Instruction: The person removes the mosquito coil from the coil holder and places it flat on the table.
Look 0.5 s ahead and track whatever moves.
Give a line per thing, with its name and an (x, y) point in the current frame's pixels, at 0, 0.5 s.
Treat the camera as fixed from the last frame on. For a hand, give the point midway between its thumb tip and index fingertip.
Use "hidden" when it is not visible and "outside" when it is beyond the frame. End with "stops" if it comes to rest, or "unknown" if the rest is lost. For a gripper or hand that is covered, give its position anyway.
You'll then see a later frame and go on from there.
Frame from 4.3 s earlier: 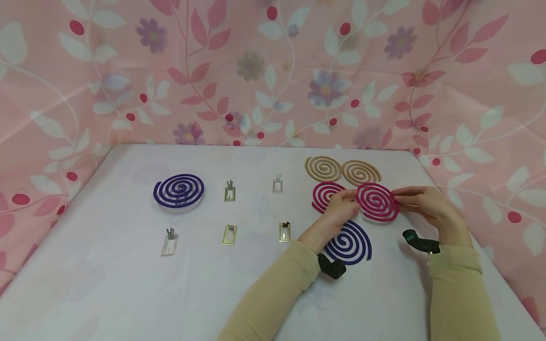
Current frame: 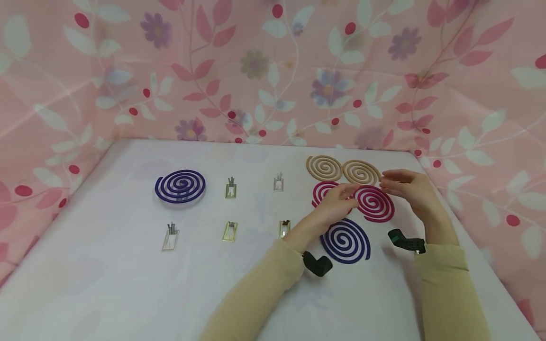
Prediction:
left hand: (359, 195) (251, 188)
right hand: (384, 176) (321, 169)

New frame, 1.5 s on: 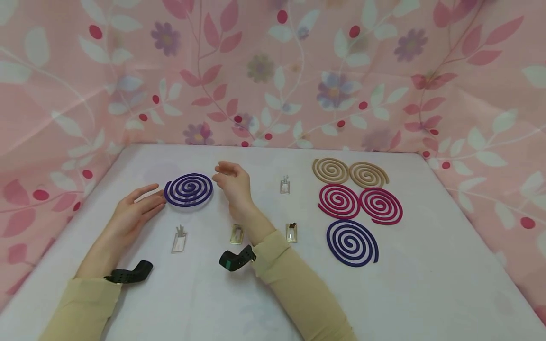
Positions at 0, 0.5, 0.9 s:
right hand: (212, 170) (206, 187) (205, 194)

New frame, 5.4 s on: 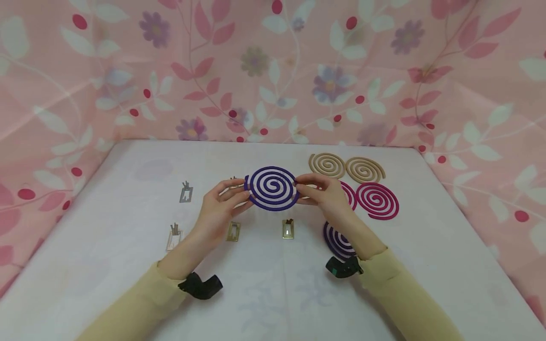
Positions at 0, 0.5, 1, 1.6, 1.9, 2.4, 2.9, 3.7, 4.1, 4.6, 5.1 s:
purple mosquito coil: (272, 188) (313, 190) (339, 188) (373, 197) (381, 206) (387, 219) (391, 228) (396, 237) stops
left hand: (243, 187) (286, 189) (315, 182) (348, 192) (358, 199) (365, 208) (369, 215) (376, 222) stops
right hand: (294, 183) (334, 184) (361, 182) (395, 192) (401, 198) (403, 210) (406, 216) (410, 224) (410, 220) (409, 218) (406, 217)

